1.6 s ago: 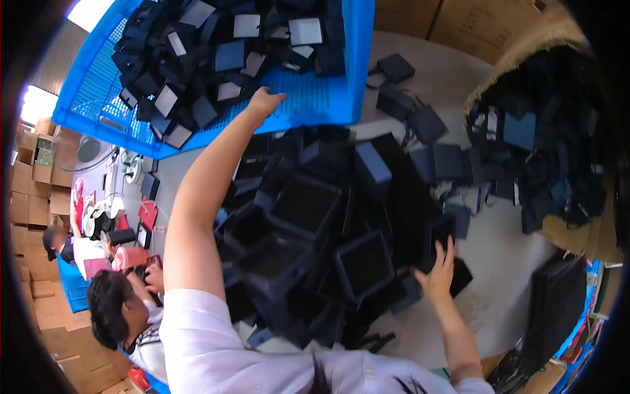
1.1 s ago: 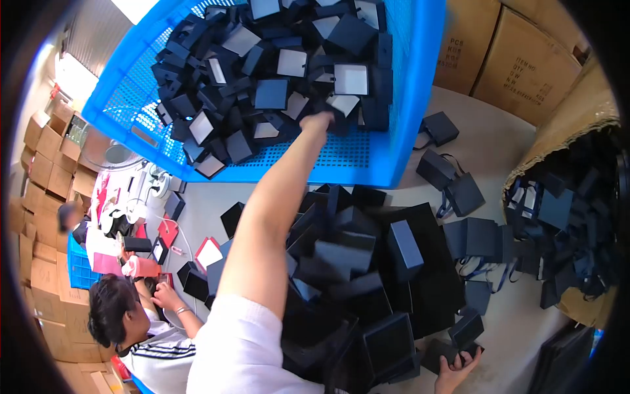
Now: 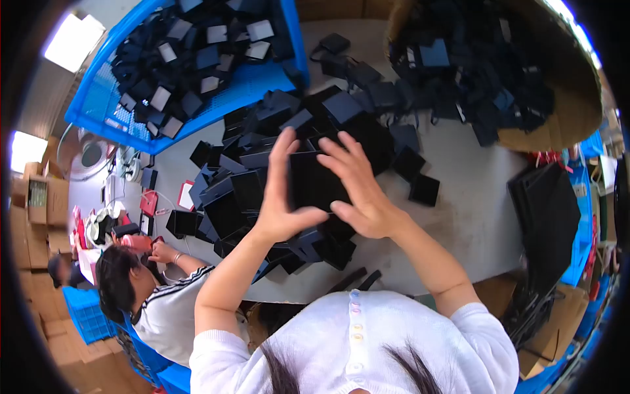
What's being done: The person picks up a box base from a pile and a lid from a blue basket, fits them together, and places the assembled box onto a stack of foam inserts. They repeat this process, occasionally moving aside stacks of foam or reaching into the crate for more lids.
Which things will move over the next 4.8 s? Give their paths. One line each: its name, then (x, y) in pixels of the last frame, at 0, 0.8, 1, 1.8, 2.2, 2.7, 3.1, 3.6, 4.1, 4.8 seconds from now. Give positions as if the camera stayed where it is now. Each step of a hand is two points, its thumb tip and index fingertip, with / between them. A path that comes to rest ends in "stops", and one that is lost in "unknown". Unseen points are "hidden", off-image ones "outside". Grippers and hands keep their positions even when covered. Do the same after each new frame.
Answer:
stack of black foam sheets: (369, 138) (373, 148) (378, 142) (478, 157) (463, 230) (470, 216) (443, 204) stops
black foam sheet: hidden hidden hidden hidden (344, 137) (361, 155) (348, 84) (270, 95) hidden hidden
navy box tray: (315, 182) (338, 140) (338, 140) hidden hidden hidden hidden hidden hidden hidden
square black foam pad: (317, 182) (337, 138) (337, 138) hidden hidden hidden hidden hidden hidden hidden
square black foam pad: hidden hidden hidden hidden hidden hidden hidden (390, 136) (367, 189) (371, 177)
left hand: (327, 202)/(299, 133) (253, 216)/(231, 157) (322, 181)/(334, 135) (347, 173)/(355, 156) (373, 144)/(377, 137) (359, 142)/(364, 132) (320, 64)/(318, 41) (257, 88)/(258, 78) (287, 110)/(288, 103) (267, 92)/(262, 89)
right hand: (339, 205)/(326, 157) (360, 124)/(374, 117) (353, 120)/(355, 100) (514, 179)/(513, 170) (483, 250)/(482, 243) (498, 239)/(497, 226) (478, 213)/(499, 190) (387, 127)/(384, 120) (368, 188)/(367, 180) (371, 172)/(372, 165)

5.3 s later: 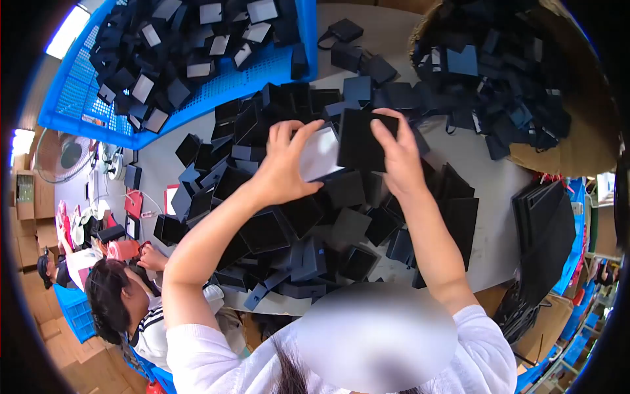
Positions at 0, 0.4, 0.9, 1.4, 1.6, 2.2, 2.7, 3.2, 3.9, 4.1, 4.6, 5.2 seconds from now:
navy box tray: (320, 153) (359, 162) (261, 202) hidden hidden hidden hidden hidden hidden hidden hidden hidden
square black foam pad: (366, 140) (361, 163) (260, 201) hidden hidden hidden hidden hidden hidden hidden hidden hidden
navy box tray: (243, 55) (243, 55) (243, 55) (249, 60) (253, 63) (262, 131) (345, 190) (281, 181) (258, 195) stops
square black foam pad: hidden hidden hidden (343, 201) (340, 213) (371, 195) (347, 185) (277, 179) (258, 195) stops
navy box tray: (299, 61) (299, 61) (299, 61) (299, 61) (299, 61) (299, 61) (299, 61) (299, 61) (299, 61) (299, 62) (288, 125) (320, 145)
square black foam pad: hidden hidden hidden hidden hidden hidden hidden hidden hidden (372, 209) (385, 203) (411, 199)
left hand: (317, 180)/(322, 122) (356, 193)/(369, 130) (276, 177)/(282, 144) (244, 59)/(233, 68) (247, 71)/(243, 72) (251, 135)/(241, 106) (333, 175)/(331, 148) (276, 212)/(268, 136) (275, 74)/(271, 64) (298, 53)/(290, 54) (280, 101)/(277, 101) (198, 71)/(196, 58)
right hand: (376, 123)/(377, 113) (377, 133)/(380, 112) (382, 166)/(399, 138) (353, 200)/(357, 176) (352, 204)/(354, 193) (385, 199)/(383, 183) (353, 240)/(351, 192) (412, 177)/(411, 161) (384, 216)/(370, 191) (379, 209)/(377, 184) (392, 189)/(393, 174) (416, 178)/(419, 170)

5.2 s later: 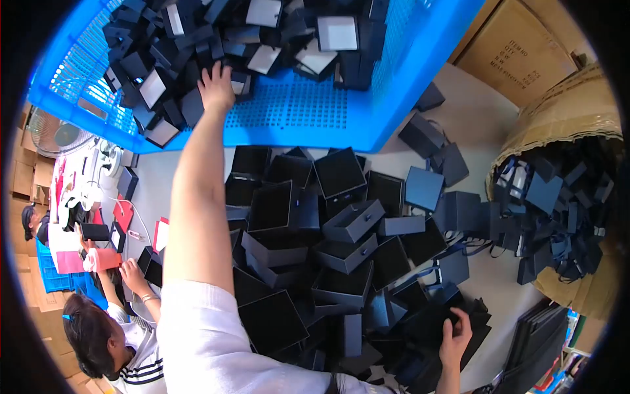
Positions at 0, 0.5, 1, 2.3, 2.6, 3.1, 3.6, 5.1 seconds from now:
navy box tray: (236, 85) (340, 202) (243, 205) (249, 246) hidden hidden hidden hidden
square black foam pad: (431, 323) (362, 193) (246, 196) (247, 243) hidden hidden hidden hidden
bunch of black foam strips: hidden hidden hidden (455, 221) (440, 306) (387, 389) outside outside
navy box tray: hidden hidden hidden (208, 146) (286, 324) (305, 366) outside outside
left hand: (226, 86)/(229, 67) (326, 174)/(333, 150) (249, 236)/(229, 186) (214, 141)/(215, 134) (296, 371)/(294, 367) (290, 352)/(292, 338) outside/(340, 376) outside
right hand: (448, 321)/(454, 311) (392, 205)/(396, 181) (342, 218)/(352, 213) (464, 238)/(455, 199) (448, 315)/(448, 272) outside/(391, 381) outside/(397, 389) outside

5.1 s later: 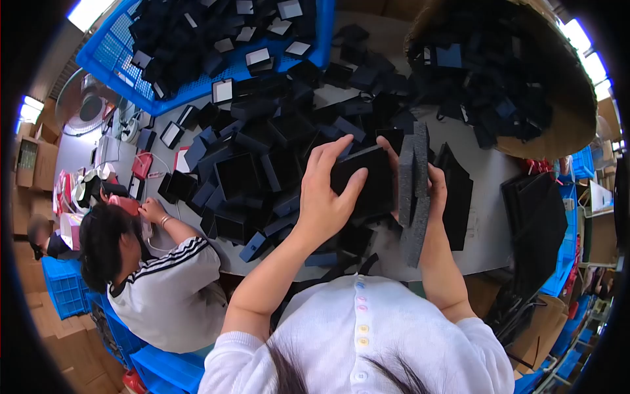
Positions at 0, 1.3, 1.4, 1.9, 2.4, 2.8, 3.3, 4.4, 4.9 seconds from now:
bunch of black foam strips: (413, 187) (369, 208) (369, 207) (371, 195) (285, 130) (305, 153) (283, 153) (351, 88) (306, 42)
navy box tray: (362, 182) (245, 180) (240, 180) (240, 180) hidden hidden hidden hidden hidden
navy box tray: (188, 115) (188, 115) (188, 115) (196, 119) (272, 119) (294, 120) (290, 115) (277, 138) hidden
navy box tray: (222, 91) (222, 91) (222, 91) (222, 91) (222, 91) (222, 91) (222, 91) (221, 86) (266, 56)
left hand: (360, 172)/(349, 138) (253, 121)/(246, 102) (204, 107)/(203, 101) (197, 126)/(196, 129) (246, 96)/(253, 81) (281, 113)/(272, 101) (274, 114)/(257, 96) (216, 85)/(210, 82) (257, 50)/(261, 44)
right hand: (432, 161)/(396, 140) (366, 203)/(365, 184) (363, 204)/(357, 187) (370, 192)/(373, 180) (308, 138)/(297, 121) (326, 168)/(311, 152) (301, 160)/(289, 138) (363, 70)/(369, 69) (326, 34)/(345, 20)

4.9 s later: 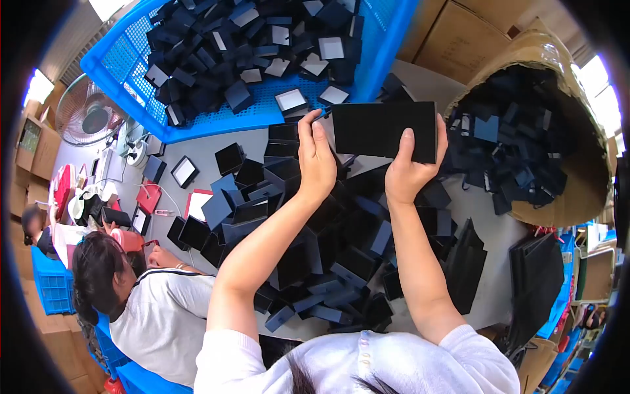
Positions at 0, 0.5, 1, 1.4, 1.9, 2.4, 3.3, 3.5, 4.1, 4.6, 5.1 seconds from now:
bunch of black foam strips: (386, 131) (387, 137) (405, 131) (391, 163) (354, 144) (405, 153) (423, 167) (423, 181) (423, 157) (422, 172) (376, 140)
navy box tray: (330, 133) (338, 142) (307, 201) (307, 201) (307, 201) hidden hidden hidden hidden hidden hidden
navy box tray: (184, 171) (184, 171) (184, 171) (187, 172) (314, 150) (352, 161) (354, 214) (311, 198) stops
navy box tray: (290, 100) (290, 100) (290, 100) (290, 100) (290, 100) (290, 100) (290, 100) (294, 100) (273, 113) (262, 131) (330, 144)
left hand: (320, 123)/(321, 111) (342, 122)/(332, 112) (311, 175)/(301, 125) (188, 181)/(183, 186) (306, 130)/(307, 110) (352, 136)/(350, 128) (380, 197)/(389, 161) (304, 83)/(289, 89) (278, 116)/(273, 111) (269, 117)/(276, 103) (336, 116)/(339, 106)
right hand: (412, 130)/(435, 115) (402, 134)/(428, 112) (419, 128)/(414, 121) (400, 154)/(401, 146) (367, 131)/(367, 123) (429, 147)/(426, 139) (440, 157)/(427, 152) (437, 171)/(429, 165) (439, 149)/(436, 143) (434, 164)/(432, 158) (385, 133)/(389, 120)

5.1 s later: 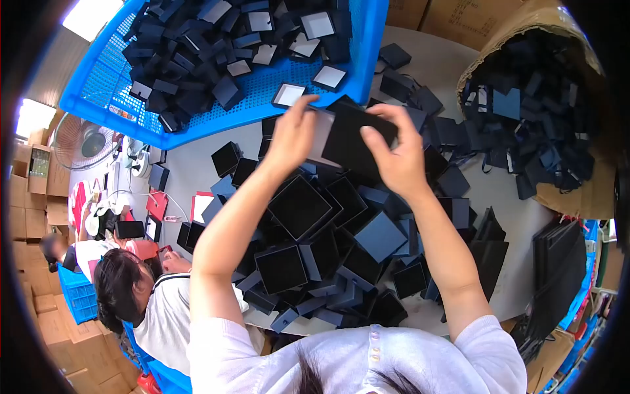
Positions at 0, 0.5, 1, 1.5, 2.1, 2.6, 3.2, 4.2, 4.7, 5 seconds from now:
bunch of black foam strips: (358, 140) (366, 155) hidden hidden hidden hidden hidden hidden hidden hidden
navy box tray: (323, 136) (361, 150) hidden hidden hidden hidden hidden hidden hidden hidden
navy box tray: (289, 96) (289, 96) (289, 96) (288, 95) (297, 97) (329, 110) (398, 178) hidden hidden hidden
navy box tray: (330, 77) (330, 77) (330, 77) (330, 77) (330, 77) (330, 77) (330, 77) (330, 77) (398, 147) (407, 165)
black foam strip: (372, 167) (371, 169) (369, 170) (397, 140) (452, 162) (416, 159) (425, 191) (428, 176) (403, 150) (407, 165)
left hand: (313, 110)/(318, 97) (360, 131)/(362, 106) (255, 116)/(251, 111) (282, 107)/(273, 103) (290, 98)/(271, 96) (311, 113)/(311, 76) (408, 186)/(398, 154) (323, 78)/(312, 75) (390, 119)/(395, 113) (410, 146)/(402, 133)
right hand: (368, 130)/(374, 111) (391, 104)/(381, 88) (373, 166)/(362, 150) (418, 142)/(412, 127) (453, 164)/(448, 153) (420, 152)/(425, 143) (417, 169)/(426, 165) (424, 190)/(436, 157) (397, 175)/(408, 134) (403, 186)/(413, 147)

